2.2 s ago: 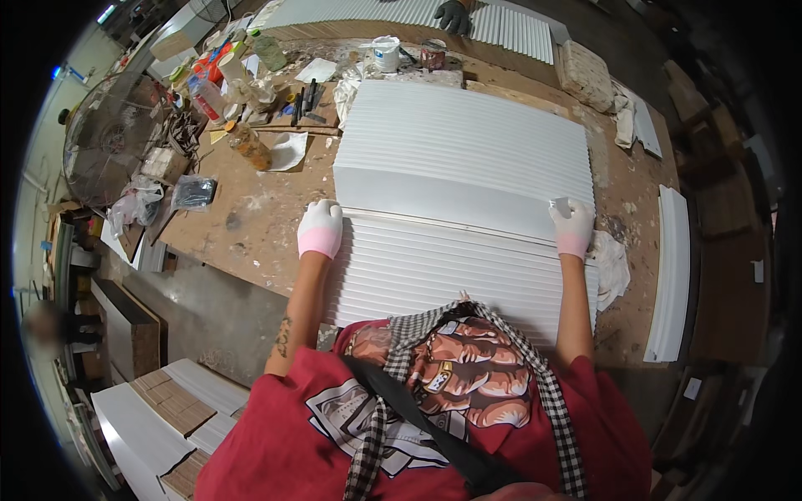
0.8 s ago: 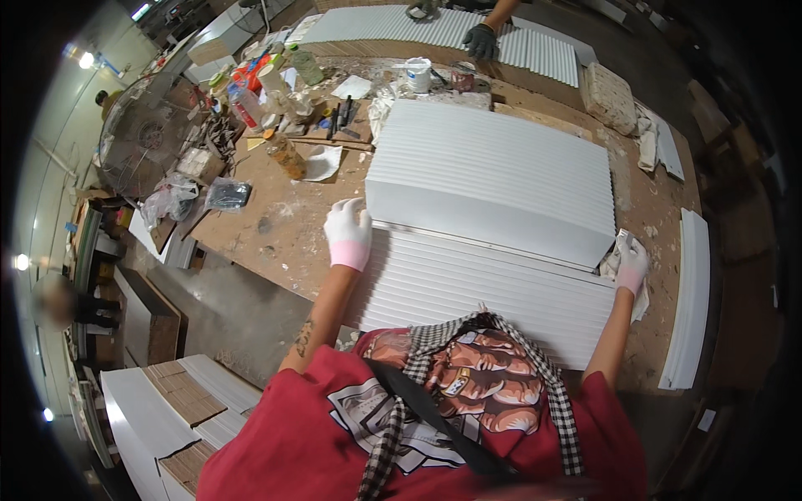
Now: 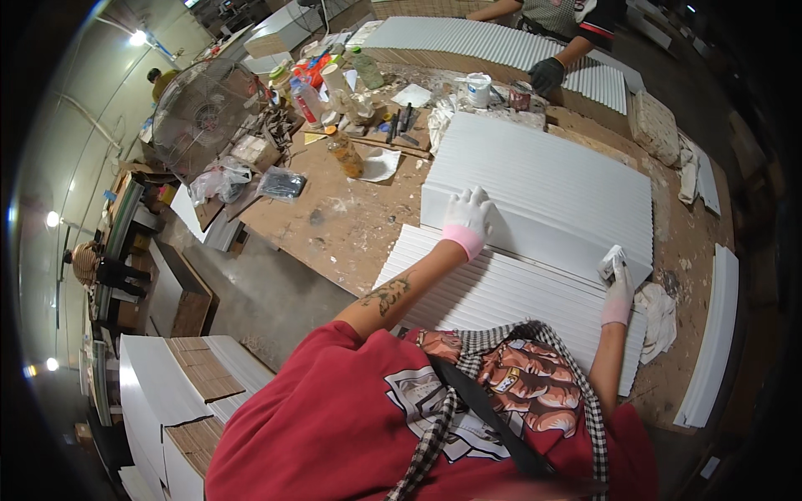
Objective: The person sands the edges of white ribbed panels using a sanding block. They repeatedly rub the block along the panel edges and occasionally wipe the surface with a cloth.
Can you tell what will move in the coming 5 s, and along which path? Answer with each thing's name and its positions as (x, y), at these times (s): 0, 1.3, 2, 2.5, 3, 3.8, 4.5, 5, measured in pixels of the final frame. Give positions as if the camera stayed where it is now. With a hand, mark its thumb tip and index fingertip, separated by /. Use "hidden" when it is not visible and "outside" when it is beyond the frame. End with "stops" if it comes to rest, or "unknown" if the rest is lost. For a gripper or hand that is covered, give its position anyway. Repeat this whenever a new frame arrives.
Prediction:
small grey sanding block: (610, 261) (431, 181) (511, 204) (580, 227) (654, 263) (643, 251) (613, 235) (445, 180)
left hand: (486, 225)/(489, 205) (433, 220)/(426, 221) (433, 220)/(425, 221) (430, 218)/(423, 220) (428, 219)/(421, 219) (466, 218)/(462, 195) (474, 216)/(471, 207) (419, 207)/(414, 220)
right hand: (619, 260)/(613, 257) (433, 189)/(430, 180) (515, 215)/(512, 203) (582, 241)/(584, 226) (651, 271)/(657, 258) (640, 261)/(649, 243) (608, 249)/(617, 231) (451, 189)/(448, 177)

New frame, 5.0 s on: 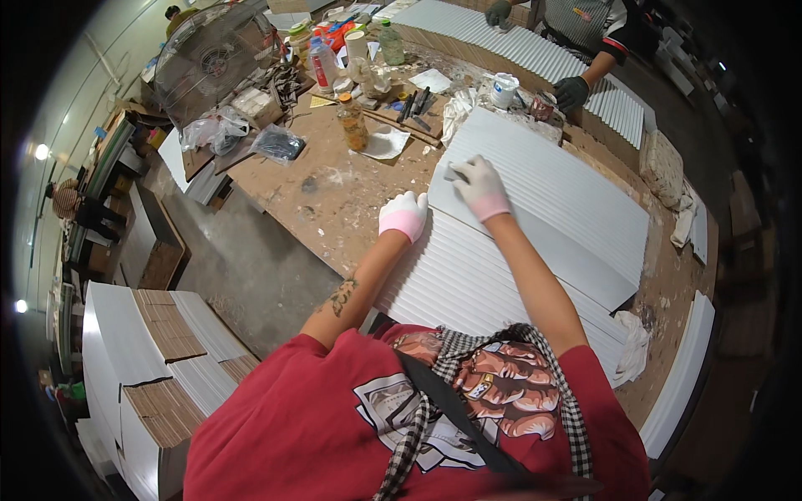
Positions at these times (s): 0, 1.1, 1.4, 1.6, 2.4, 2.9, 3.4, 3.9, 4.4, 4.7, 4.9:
small grey sanding block: (454, 173) (513, 204) (573, 242) (583, 249) (611, 270) (640, 296) (629, 273) (579, 248) (516, 190) (437, 157) (459, 170)
right hand: (458, 182)/(458, 170) (515, 216)/(518, 202) (571, 252)/(575, 240) (581, 259)/(587, 245) (608, 277)/(616, 268) (636, 297)/(646, 294) (619, 275)/(631, 269) (575, 257)/(588, 244) (512, 200)/(518, 182) (443, 168)/(437, 157) (458, 177)/(456, 166)

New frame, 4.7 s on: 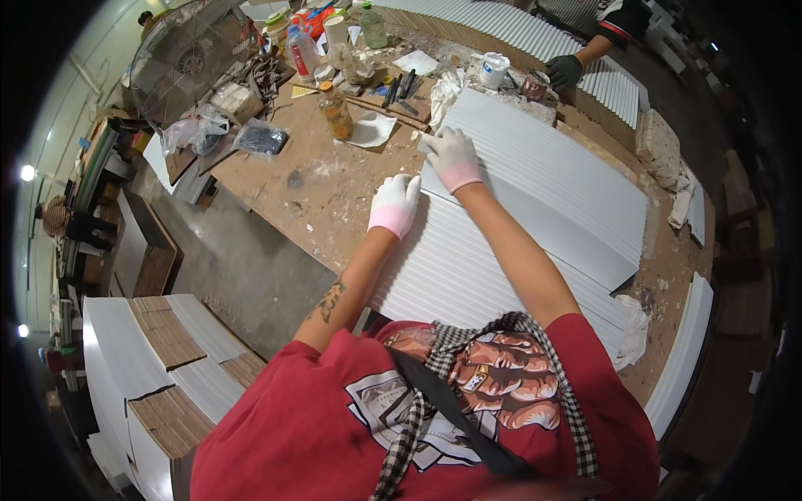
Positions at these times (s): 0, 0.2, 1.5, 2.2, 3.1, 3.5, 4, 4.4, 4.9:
small grey sanding block: (426, 143) (450, 155) (572, 215) (586, 230) (609, 253) (643, 275) (583, 229) (504, 183) (408, 139)
right hand: (433, 155)/(427, 143) (450, 163)/(447, 152) (568, 225)/(576, 207) (586, 239)/(597, 230) (608, 258)/(618, 250) (640, 273)/(648, 274) (579, 231)/(590, 226) (501, 190)/(513, 180) (408, 150)/(415, 139)

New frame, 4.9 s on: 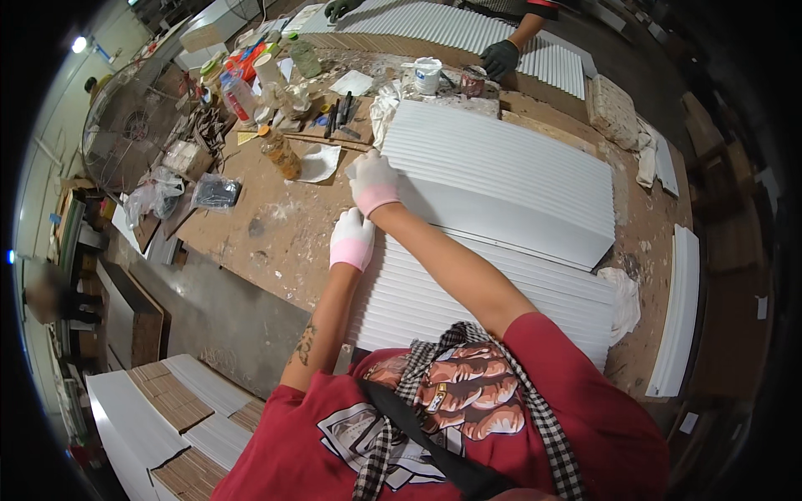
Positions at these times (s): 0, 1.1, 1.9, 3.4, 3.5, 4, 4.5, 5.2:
small grey sanding block: (353, 167) (556, 244) (415, 170) (600, 233) (625, 244) (606, 244) (583, 228) (373, 165)
left hand: (369, 213)/(361, 216) (438, 202)/(441, 180) (366, 203)/(359, 211) (378, 200)/(372, 188) (406, 196)/(406, 175) (443, 204)/(455, 183) (394, 199)/(386, 194) (372, 201)/(363, 213)
right hand: (355, 177)/(360, 165) (564, 253)/(557, 245) (424, 180)/(417, 169) (596, 234)/(603, 221) (624, 246)/(630, 237) (615, 255)/(608, 240) (595, 234)/(584, 222) (385, 171)/(377, 165)

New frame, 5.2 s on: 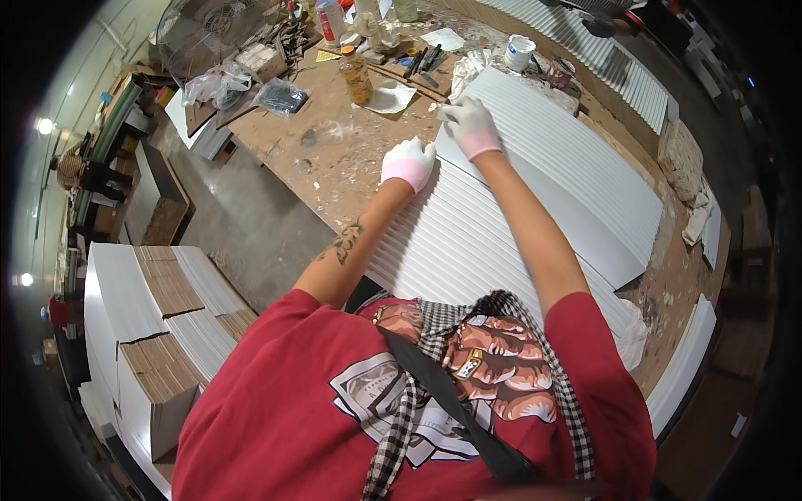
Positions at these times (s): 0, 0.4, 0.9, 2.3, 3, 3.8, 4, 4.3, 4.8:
small grey sanding block: (444, 113) (450, 116) (528, 159) (596, 219) (515, 151) (594, 216) (601, 219) (621, 244) (640, 266)
right hand: (453, 122)/(447, 114) (456, 124)/(453, 114) (525, 169)/(529, 155) (594, 224)/(605, 223) (515, 158)/(525, 152) (588, 216)/(599, 215) (591, 217)/(602, 216) (615, 239)/(623, 241) (634, 260)/(644, 263)

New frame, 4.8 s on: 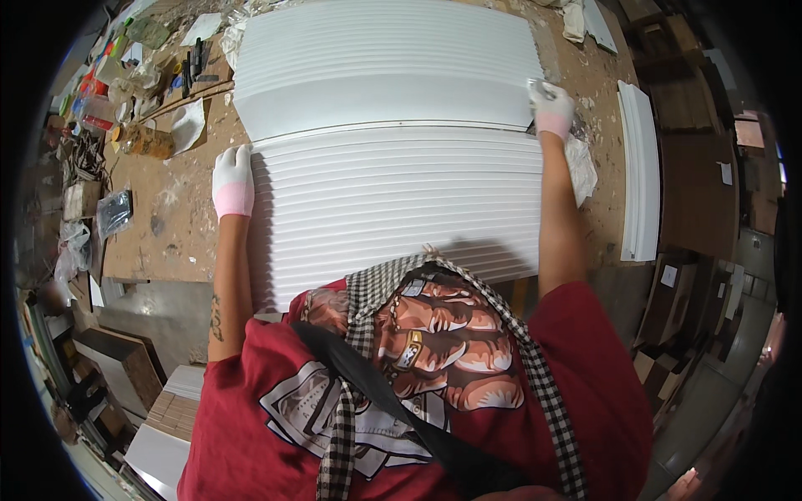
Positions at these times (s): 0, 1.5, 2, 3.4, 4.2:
small grey sanding block: (539, 90) (249, 93) (244, 120) (218, 143) (392, 93)
white wiping cloth: (579, 168) (579, 168) (579, 168) (368, 73) (577, 163)
left hand: (243, 150)/(247, 148) (252, 144)/(252, 145) (252, 142)/(236, 122) (234, 149)/(224, 140) (406, 119)/(391, 104)
right hand: (529, 88)/(541, 86) (255, 100)/(257, 92) (232, 132)/(239, 110) (346, 85)/(340, 74) (460, 106)/(455, 98)

